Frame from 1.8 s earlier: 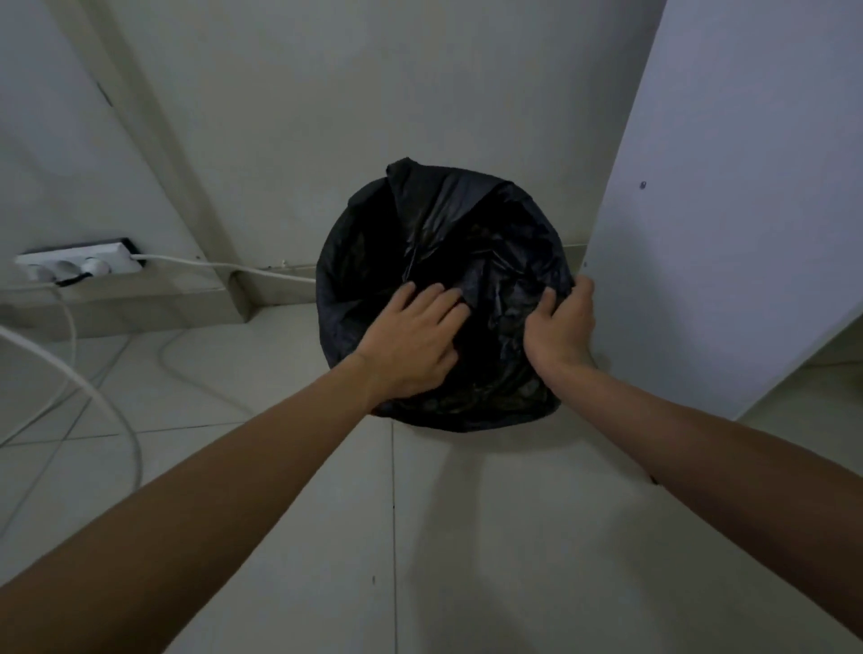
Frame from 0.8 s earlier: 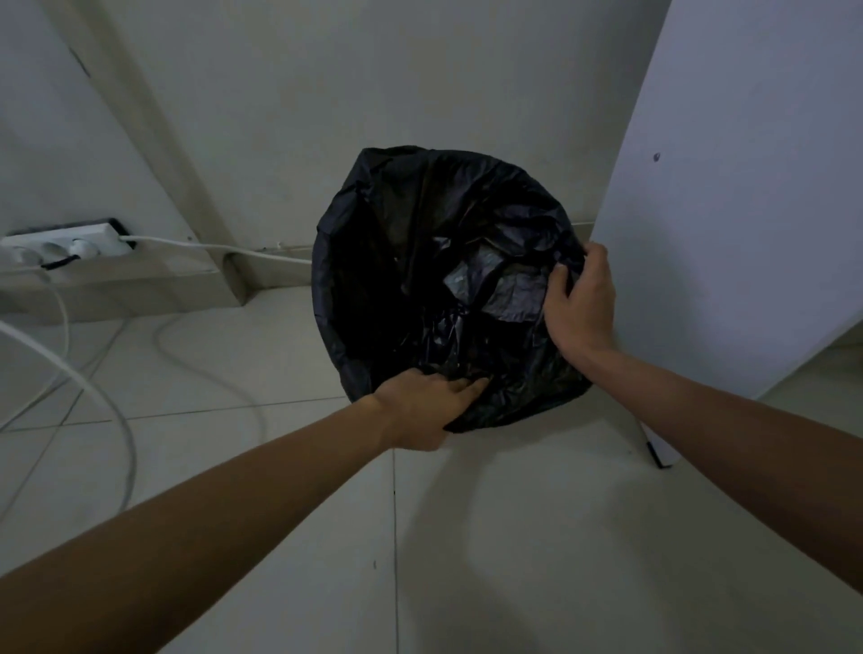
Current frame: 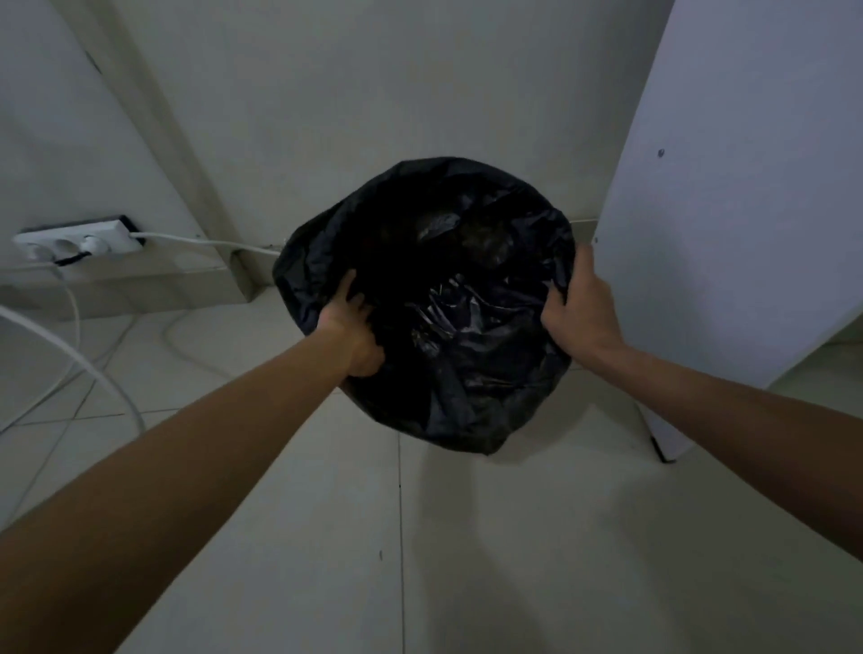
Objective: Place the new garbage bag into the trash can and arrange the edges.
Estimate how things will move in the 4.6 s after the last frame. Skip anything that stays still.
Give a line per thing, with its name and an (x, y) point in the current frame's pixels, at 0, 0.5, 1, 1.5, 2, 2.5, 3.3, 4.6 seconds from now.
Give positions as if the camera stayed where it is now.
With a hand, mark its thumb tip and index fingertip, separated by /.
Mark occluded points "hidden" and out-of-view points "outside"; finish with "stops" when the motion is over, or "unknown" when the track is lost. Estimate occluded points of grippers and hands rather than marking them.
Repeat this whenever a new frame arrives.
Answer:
black garbage bag: (434, 299) (436, 292) (418, 272) (417, 310) (417, 293) (412, 273) (409, 319) (420, 307)
left hand: (383, 347)/(388, 310) (477, 430)/(461, 353) (471, 402)/(479, 352) (397, 394)/(389, 355) (436, 436)/(463, 387) (459, 405)/(475, 353) (398, 375)/(383, 353) (370, 363)/(362, 308)
right hand: (553, 284)/(564, 253) (553, 276)/(561, 244) (500, 337)/(525, 329) (529, 291)/(533, 273) (520, 270)/(541, 264) (503, 289)/(540, 269) (514, 272)/(518, 267) (516, 267)/(506, 234)

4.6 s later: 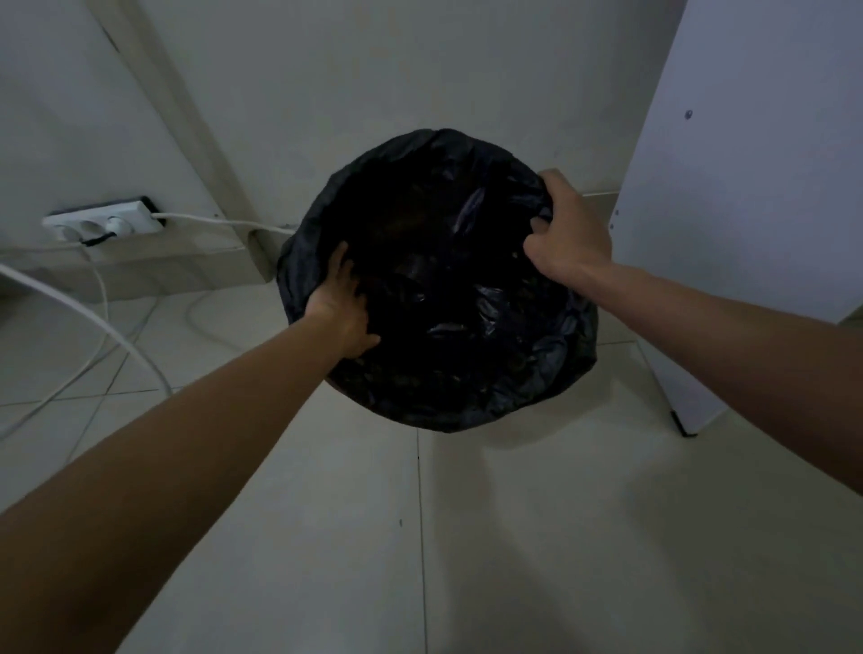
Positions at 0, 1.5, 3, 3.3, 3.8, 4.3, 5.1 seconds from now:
black garbage bag: (437, 279) (422, 253) (425, 280) (429, 277) (429, 241) (426, 204) (447, 201)
left hand: (388, 336)/(379, 283) (432, 343)/(450, 286) (382, 334)/(373, 284) (406, 327)/(389, 291) (495, 332)/(471, 321) (447, 245)/(435, 246) (373, 225)/(377, 247)
right hand: (535, 236)/(525, 202) (549, 251)/(544, 206) (550, 264)/(560, 203) (546, 257)/(560, 194) (539, 223)/(547, 201) (514, 253)/(504, 244) (501, 220)/(518, 226)

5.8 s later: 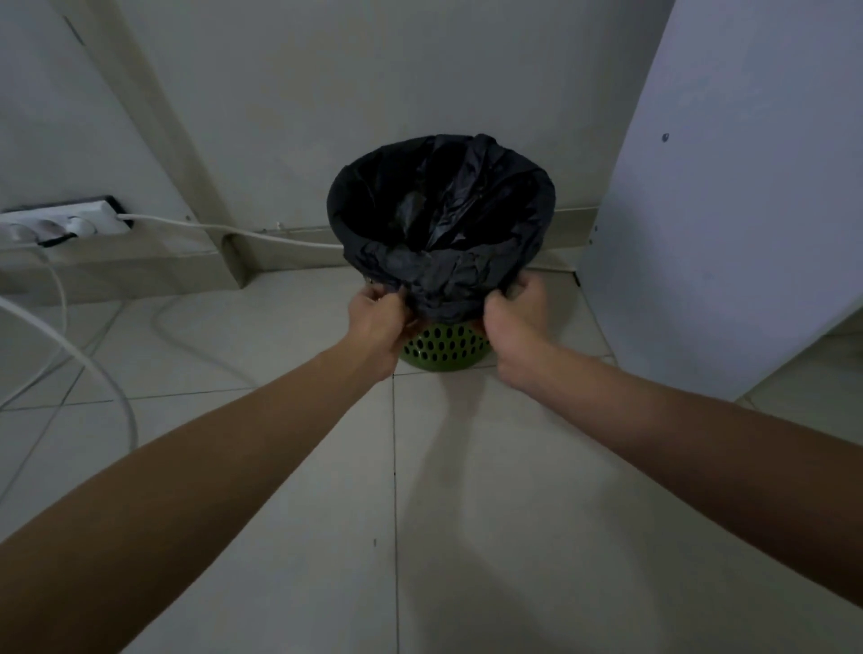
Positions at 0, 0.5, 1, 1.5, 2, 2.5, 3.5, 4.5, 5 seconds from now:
left hand: (410, 299)/(405, 293) (422, 306)/(417, 298) (390, 280)/(388, 273) (422, 297)/(422, 294) (457, 295)/(451, 285) (442, 283)/(437, 279) (444, 282)/(456, 289) (421, 297)/(421, 310) (442, 331)/(444, 305)
right hand: (488, 289)/(501, 276) (478, 275)/(494, 282) (486, 300)/(503, 301) (474, 304)/(464, 295) (466, 328)/(457, 322) (426, 276)/(430, 284) (436, 295)/(441, 320) (427, 279)/(427, 314) (424, 275)/(429, 307)

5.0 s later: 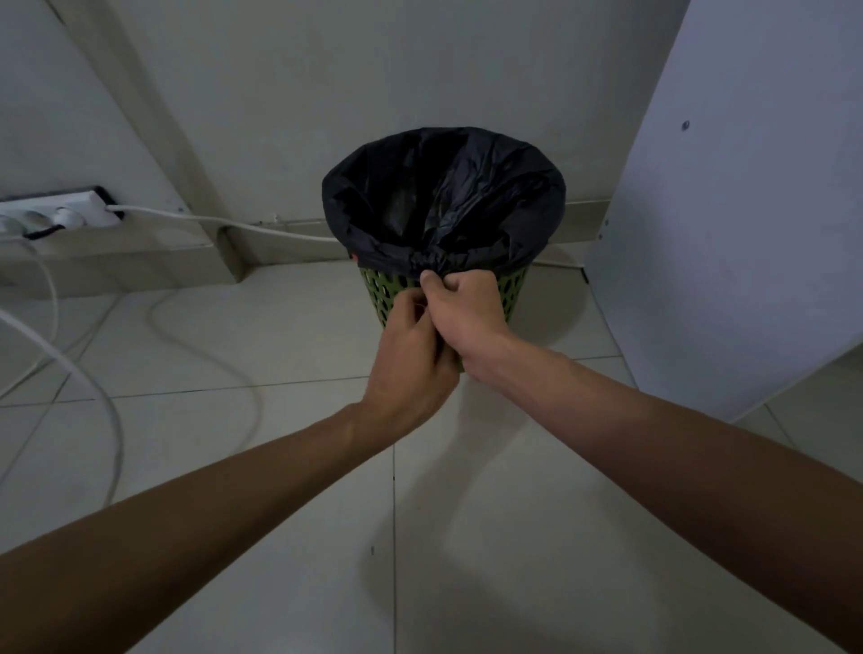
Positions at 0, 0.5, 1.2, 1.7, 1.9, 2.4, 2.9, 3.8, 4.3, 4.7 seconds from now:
black garbage bag: (444, 204) (446, 199) (460, 201) (462, 201) (461, 200) (461, 202) (460, 203) (461, 203) (454, 205) (453, 204)
left hand: (444, 333)/(447, 306) (433, 284)/(448, 282) (461, 283)/(486, 270) (462, 288)/(454, 267) (460, 281)/(455, 264) (456, 287)/(458, 290) (453, 295)/(461, 290) (462, 290)/(466, 314) (467, 288)/(473, 289) (470, 288)/(473, 292)
right hand: (425, 273)/(430, 308) (456, 268)/(462, 305) (463, 297)/(457, 325) (456, 364)/(461, 398) (476, 377)/(482, 399) (468, 277)/(449, 298) (452, 283)/(440, 282) (464, 279)/(458, 312) (465, 336)/(468, 370) (459, 342)/(437, 311)

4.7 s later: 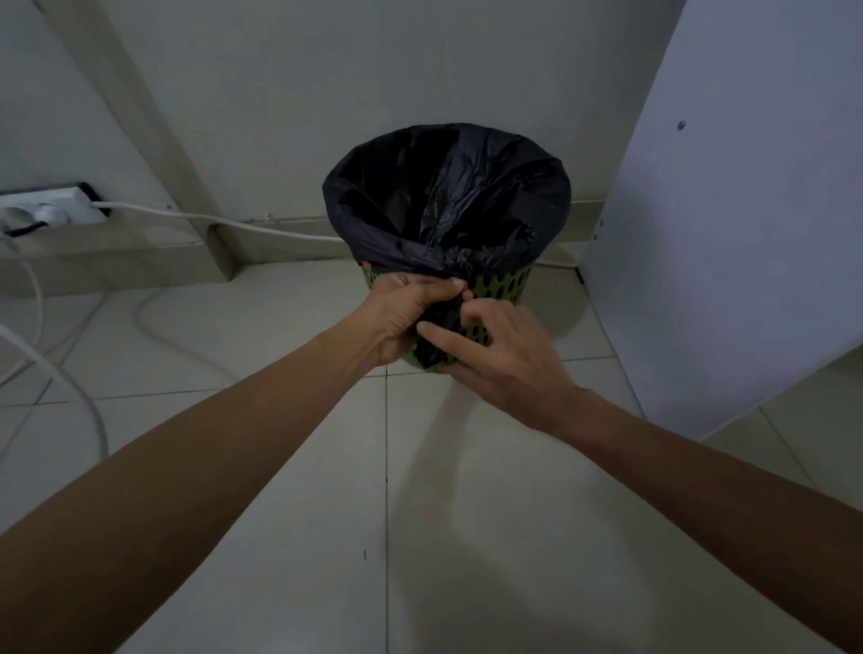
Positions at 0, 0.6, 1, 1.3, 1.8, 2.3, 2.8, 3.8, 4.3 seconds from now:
left hand: (463, 288)/(467, 293) (460, 282)/(461, 291) (457, 284)/(455, 291) (458, 283)/(457, 293) (464, 287)/(463, 295) (465, 289)/(466, 288) (470, 290)/(471, 287) (458, 301)/(454, 292) (449, 252)/(470, 292)
right hand: (452, 344)/(429, 313) (471, 355)/(471, 354) (461, 324)/(484, 327) (458, 327)/(463, 321) (475, 325)/(459, 317) (466, 311)/(468, 310) (464, 307)/(460, 303) (465, 312)/(471, 290) (460, 291)/(460, 289)

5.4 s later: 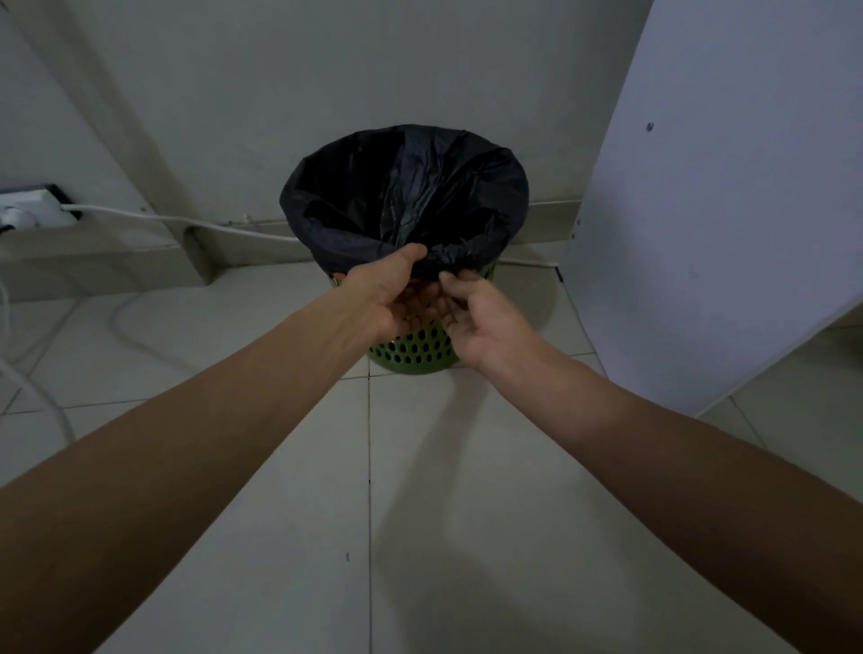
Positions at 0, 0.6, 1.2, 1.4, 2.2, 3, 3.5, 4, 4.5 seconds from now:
black garbage bag: (405, 201) (401, 196) (412, 195) (414, 195) (417, 194) (452, 190) (446, 186) stops
green perforated trash can: (413, 332) (417, 329) (427, 325) (426, 324) (424, 323) (448, 306) (448, 304) (451, 308) (446, 301)
left hand: (430, 252)/(435, 273) (424, 236)/(416, 262) (433, 235)/(432, 258) (419, 228)/(437, 261) (431, 239)/(435, 263) (405, 228)/(387, 237) (425, 231)/(409, 242) (442, 230)/(428, 244) (414, 223)/(408, 243)
right hand: (432, 283)/(437, 270) (431, 236)/(431, 261) (432, 247)/(432, 252) (435, 245)/(440, 253) (438, 247)/(438, 255) (514, 222)/(513, 233) (496, 217)/(489, 228) (471, 226)/(472, 233) (485, 226)/(489, 226)

